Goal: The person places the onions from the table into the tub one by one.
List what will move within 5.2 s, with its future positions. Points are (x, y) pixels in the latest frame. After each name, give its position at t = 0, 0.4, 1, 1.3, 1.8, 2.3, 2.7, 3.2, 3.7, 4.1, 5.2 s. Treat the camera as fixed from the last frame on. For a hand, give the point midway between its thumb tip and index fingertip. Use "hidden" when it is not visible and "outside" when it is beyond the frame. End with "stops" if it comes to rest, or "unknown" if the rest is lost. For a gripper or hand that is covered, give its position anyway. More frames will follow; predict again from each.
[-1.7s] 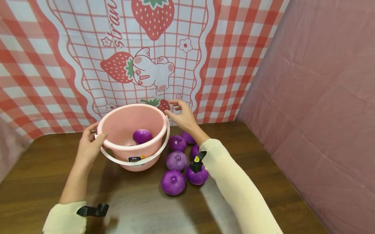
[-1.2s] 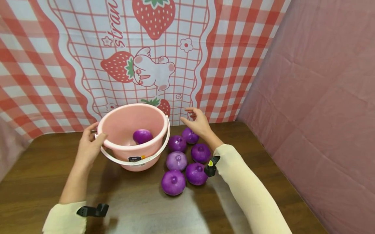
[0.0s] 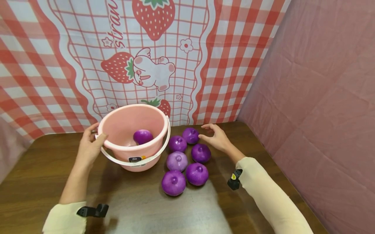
purple onion: (201, 153) (201, 153) (201, 153) (201, 153) (200, 153) (202, 152) (204, 147) (204, 142) (204, 137) (201, 134) (200, 130)
right hand: (203, 131) (205, 139) (206, 147) (205, 150) (205, 151) (205, 150) (208, 146) (209, 140) (209, 136) (207, 132) (205, 129)

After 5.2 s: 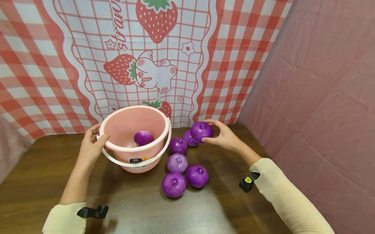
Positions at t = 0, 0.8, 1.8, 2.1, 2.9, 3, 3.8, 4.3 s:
purple onion: (202, 132) (198, 129) (188, 124) (184, 122) (175, 119) (174, 119) (164, 118) (156, 119)
right hand: (206, 130) (202, 128) (193, 123) (189, 121) (181, 117) (180, 117) (170, 116) (162, 117)

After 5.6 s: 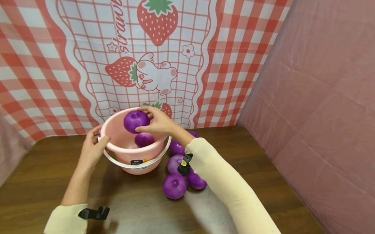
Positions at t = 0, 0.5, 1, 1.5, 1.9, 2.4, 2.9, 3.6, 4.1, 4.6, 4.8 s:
purple onion: (137, 122) (133, 123) (130, 126) (128, 141) stops
right hand: (141, 120) (137, 120) (133, 125) (132, 129) (134, 128) (138, 122) (146, 118) (164, 113) (180, 114) (190, 120) (192, 123)

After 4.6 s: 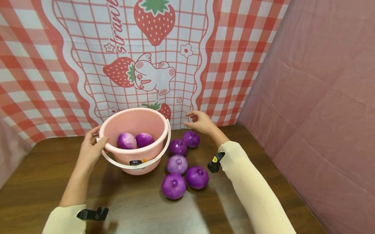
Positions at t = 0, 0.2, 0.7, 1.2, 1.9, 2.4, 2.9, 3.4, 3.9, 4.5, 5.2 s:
purple onion: (190, 139) (190, 139) (190, 139) (190, 139) (190, 138) (190, 138) (190, 138) (191, 139) (193, 138) (197, 136) (199, 132)
right hand: (188, 120) (191, 122) (197, 129) (200, 134) (197, 138) (195, 138) (196, 138) (196, 138) (199, 137) (202, 136) (205, 132)

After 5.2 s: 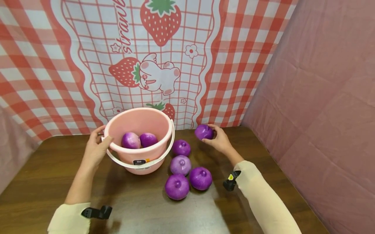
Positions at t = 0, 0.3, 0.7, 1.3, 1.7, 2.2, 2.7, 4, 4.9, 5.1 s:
purple onion: (204, 133) (204, 131) (203, 128) (200, 124) (200, 122) (197, 120) (195, 118) (179, 114) (163, 116) (160, 116)
right hand: (209, 133) (209, 131) (208, 128) (205, 125) (204, 122) (202, 120) (199, 117) (184, 113) (169, 116) (166, 116)

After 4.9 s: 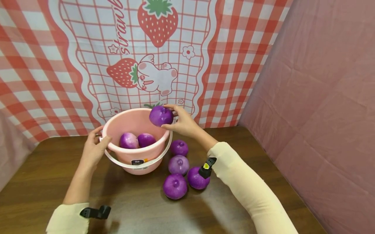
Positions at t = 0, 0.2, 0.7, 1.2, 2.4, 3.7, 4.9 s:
purple onion: (161, 116) (158, 116) (150, 119) (145, 120) (137, 119) (137, 123) (144, 139)
right hand: (167, 116) (164, 116) (156, 118) (152, 120) (143, 119) (141, 122) (143, 124)

